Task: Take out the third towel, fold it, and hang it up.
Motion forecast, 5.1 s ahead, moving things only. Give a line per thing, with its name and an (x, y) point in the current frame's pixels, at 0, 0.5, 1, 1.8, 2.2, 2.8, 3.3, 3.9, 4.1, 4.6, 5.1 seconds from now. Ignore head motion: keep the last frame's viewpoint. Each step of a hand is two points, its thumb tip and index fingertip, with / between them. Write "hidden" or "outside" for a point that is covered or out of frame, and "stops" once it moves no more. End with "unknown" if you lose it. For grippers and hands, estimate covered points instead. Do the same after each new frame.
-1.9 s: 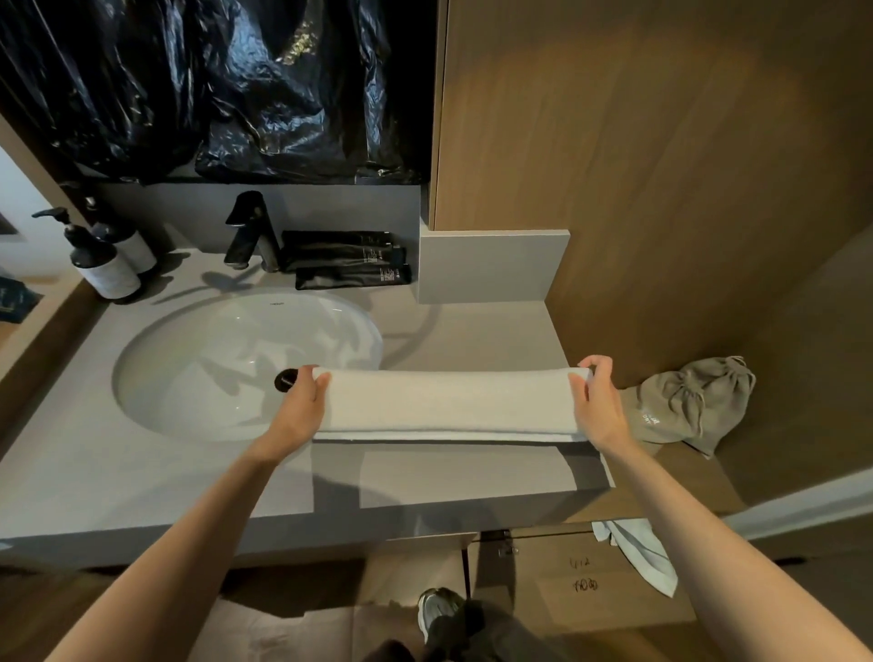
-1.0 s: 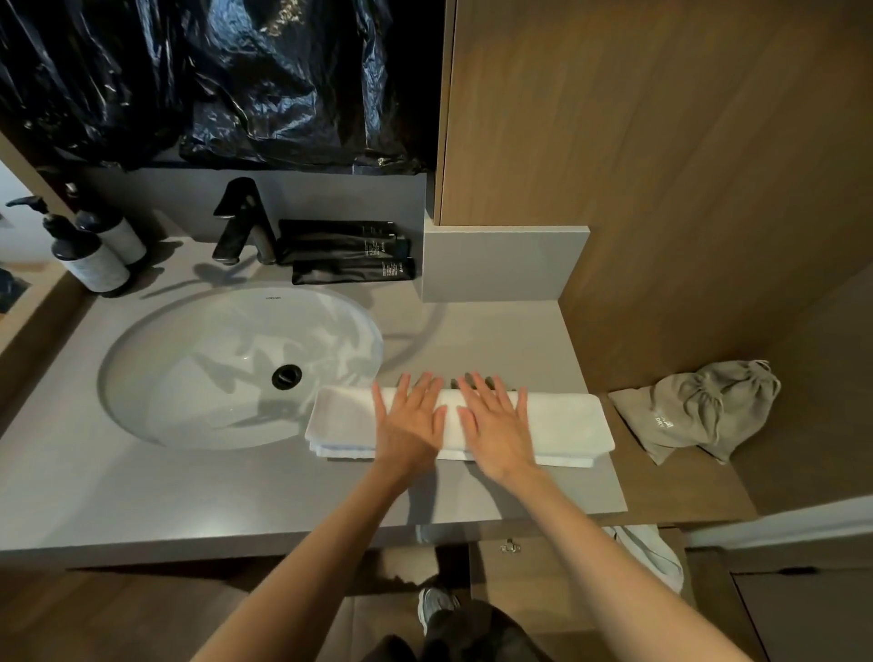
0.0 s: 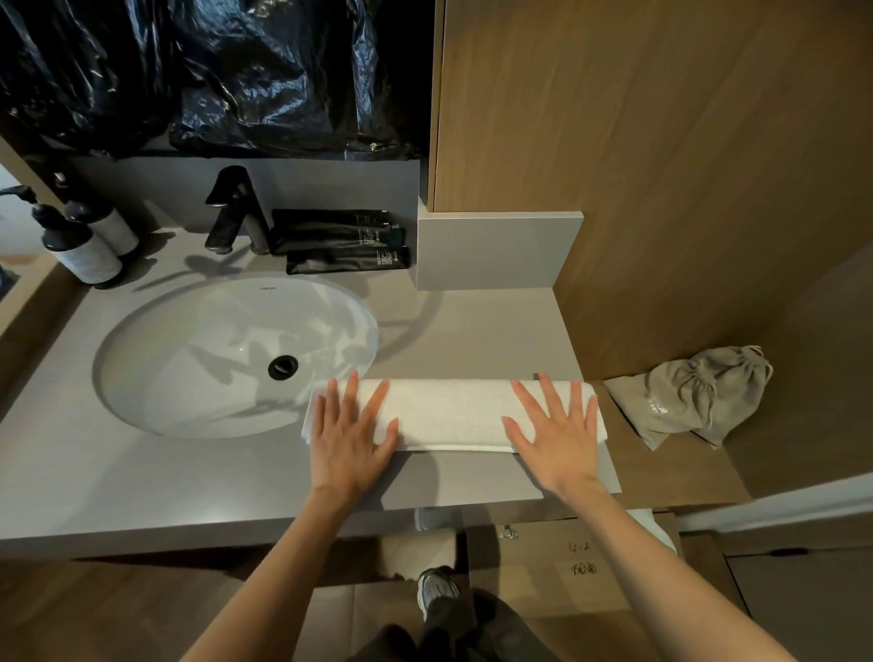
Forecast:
white folded towel: (454, 414) (454, 414) (456, 416) (467, 433) (466, 428) (511, 432) outside hidden hidden hidden hidden
left hand: (391, 424)/(376, 386) (403, 403)/(385, 375) (438, 401)/(430, 385) (448, 374)/(443, 374) (452, 372)/(432, 367) (492, 397)/(462, 371) unknown
right hand: (509, 416)/(520, 380) (545, 412)/(544, 386) (511, 428)/(494, 407) (479, 386)/(490, 351) (474, 385)/(486, 348) (537, 409)/(555, 357) unknown

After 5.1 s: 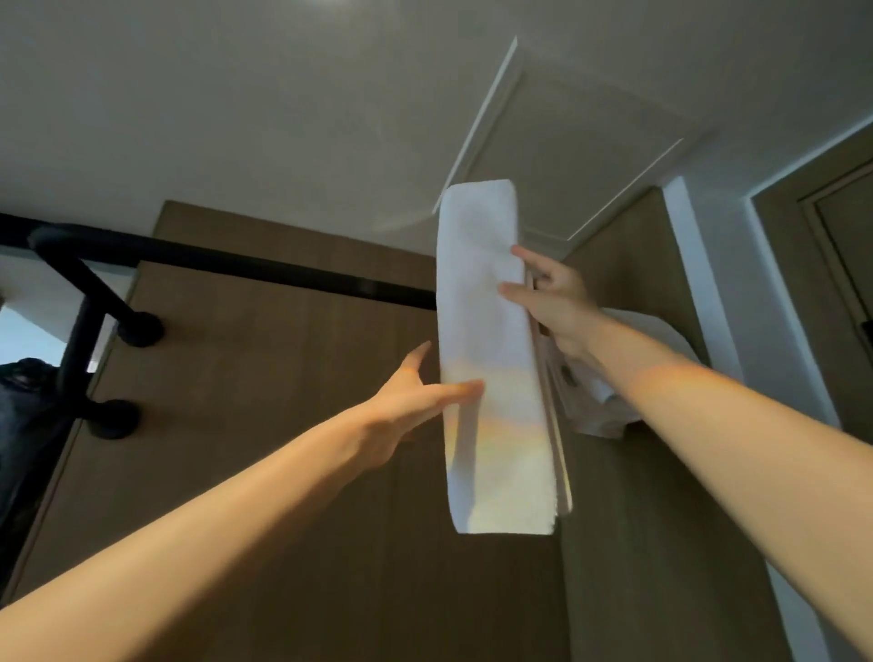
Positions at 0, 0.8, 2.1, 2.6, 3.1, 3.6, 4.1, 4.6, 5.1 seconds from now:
white folded towel: (494, 348) (488, 323) (488, 337) (482, 342) (491, 341) stops
left hand: (486, 380)/(433, 341) (490, 353)/(467, 337) (468, 330)/(466, 324) (475, 380)/(445, 370) (479, 373)/(487, 375) (494, 346)/(488, 370) (498, 317)/(484, 341) (500, 340)/(487, 340) (497, 362)/(486, 364)
right hand: (501, 292)/(513, 254) (498, 269)/(500, 272) (529, 365)/(533, 332) (540, 353)/(529, 312) (500, 414)/(493, 360) (480, 434)/(498, 364) (507, 402)/(504, 362) (508, 410)/(507, 374) (524, 417)/(515, 370)

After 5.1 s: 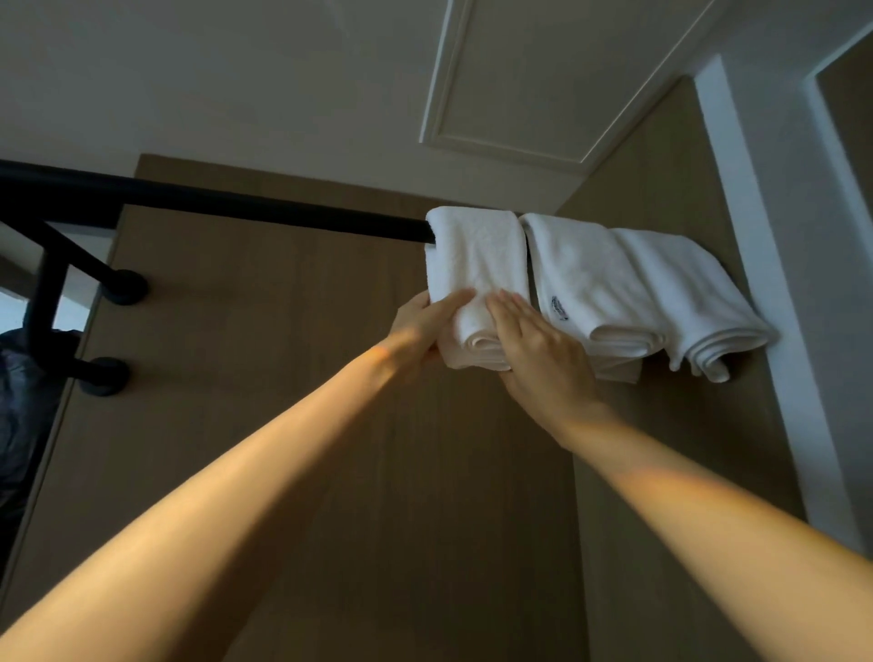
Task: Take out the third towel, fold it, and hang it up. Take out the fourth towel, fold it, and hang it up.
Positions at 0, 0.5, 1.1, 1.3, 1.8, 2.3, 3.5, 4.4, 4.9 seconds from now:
white folded towel: (477, 276) (476, 283) (478, 300) (478, 300) (478, 300) hidden hidden hidden hidden
left hand: (476, 294)/(467, 300) (479, 315)/(455, 344) (471, 286)/(420, 239) (470, 328)/(421, 249) outside unknown
right hand: (512, 357)/(498, 303) (508, 380)/(498, 308) (551, 329)/(536, 245) (588, 359)/(563, 257) outside unknown

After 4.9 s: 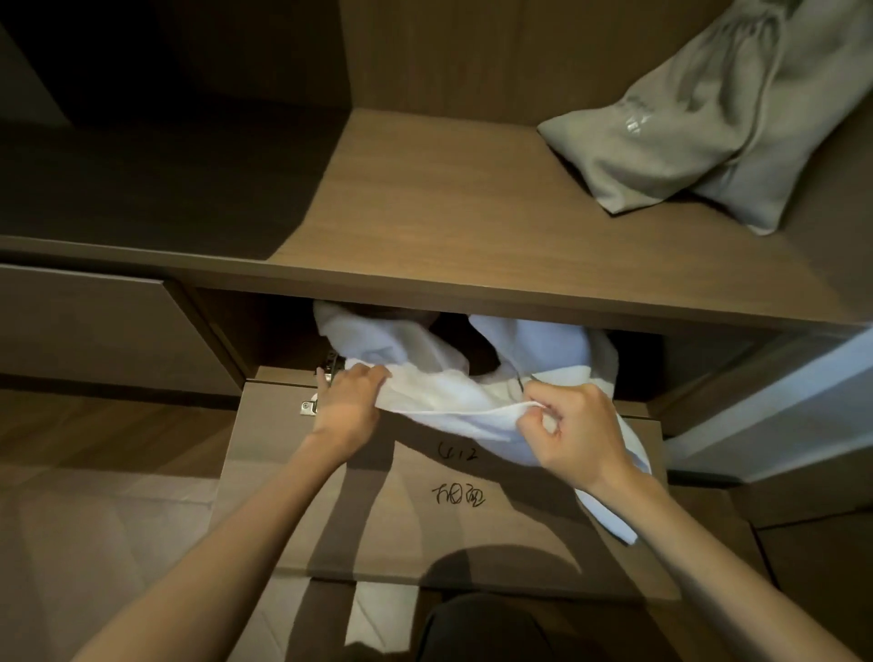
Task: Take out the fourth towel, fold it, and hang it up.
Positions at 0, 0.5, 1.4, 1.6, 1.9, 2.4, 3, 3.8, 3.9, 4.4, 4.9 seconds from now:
white hand towel: (430, 382) (434, 358) hidden hidden hidden hidden hidden hidden hidden hidden hidden
left hand: (369, 402)/(384, 372) (393, 309)/(418, 286) unknown
right hand: (524, 403)/(539, 424) (473, 343)/(472, 346) unknown

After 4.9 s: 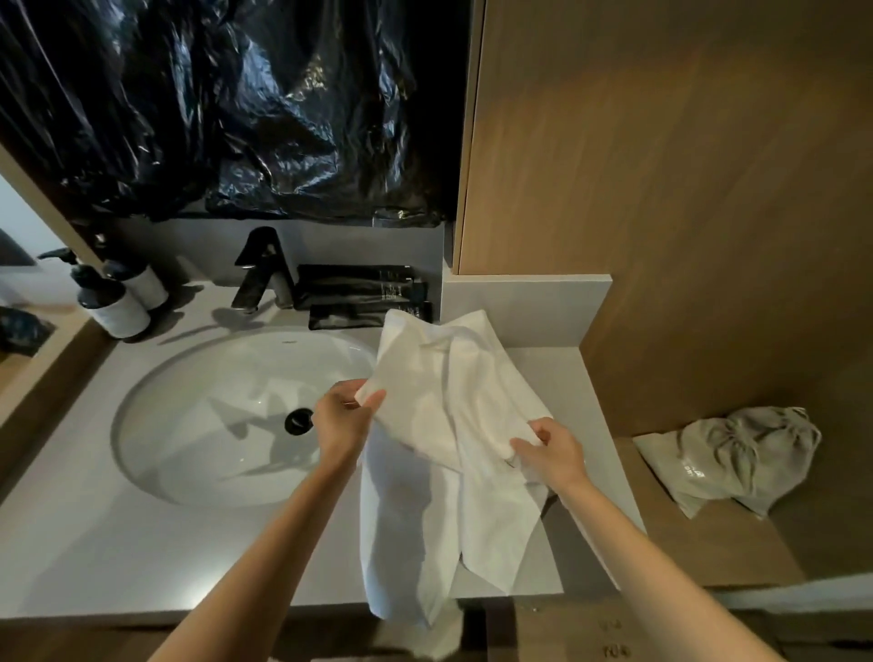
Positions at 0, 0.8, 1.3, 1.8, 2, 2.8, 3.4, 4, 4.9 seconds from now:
white hand towel: (443, 450) (441, 479) (438, 490) (568, 586) (648, 625) outside outside outside (485, 511)
left hand: (379, 393)/(375, 386) (453, 359)/(457, 351) (433, 363)/(458, 349) (466, 484)/(457, 472) (459, 513)/(450, 510) outside outside outside (360, 346)/(366, 342)
right hand: (509, 442)/(519, 436) (469, 362)/(456, 352) (487, 383)/(472, 363) (672, 450)/(656, 446) (759, 511)/(775, 532) outside outside (836, 657)/(809, 633) (644, 377)/(642, 370)

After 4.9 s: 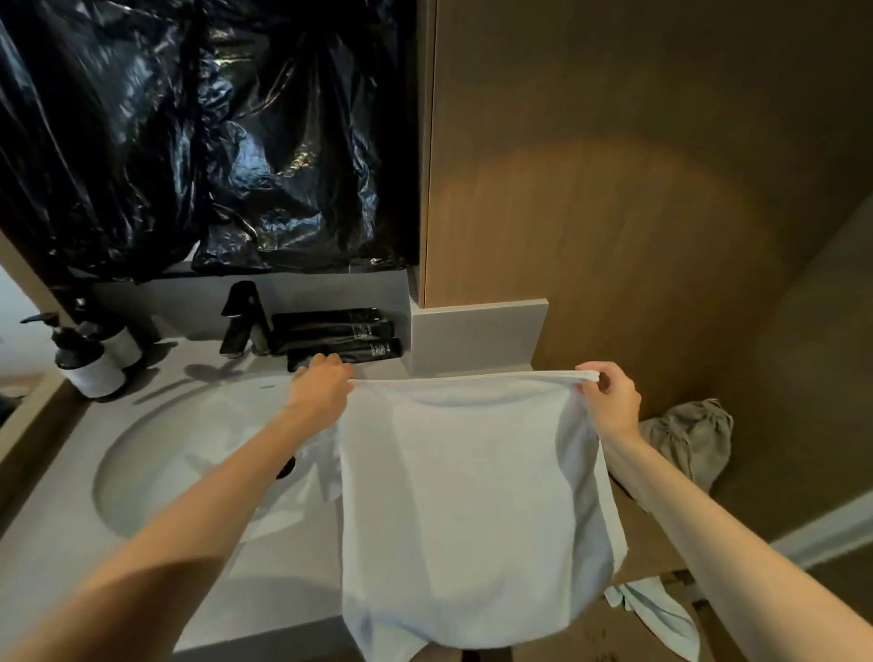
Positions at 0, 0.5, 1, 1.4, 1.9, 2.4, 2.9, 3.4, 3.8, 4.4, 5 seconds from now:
white hand towel: (471, 505) (475, 479) (474, 484) (474, 484) (474, 484) (474, 484) (474, 484) (473, 480) (479, 495) stops
left hand: (347, 374)/(350, 371) (366, 375)/(369, 366) (439, 402)/(433, 381) (413, 409)/(404, 384) (439, 443)/(431, 415) (417, 475)/(407, 445) (452, 529)/(439, 492) (381, 571)/(366, 535) (380, 613)/(346, 608) (380, 579)/(361, 562) (409, 515)/(402, 488)
right hand: (581, 371)/(579, 367) (552, 367)/(548, 361) (455, 398)/(448, 388) (508, 399)/(502, 378) (466, 445)/(451, 417) (557, 454)/(558, 427) (497, 527)/(489, 491) (595, 535)/(610, 500) (596, 552)/(621, 516) (565, 532)/(560, 512) (545, 497)/(537, 469)

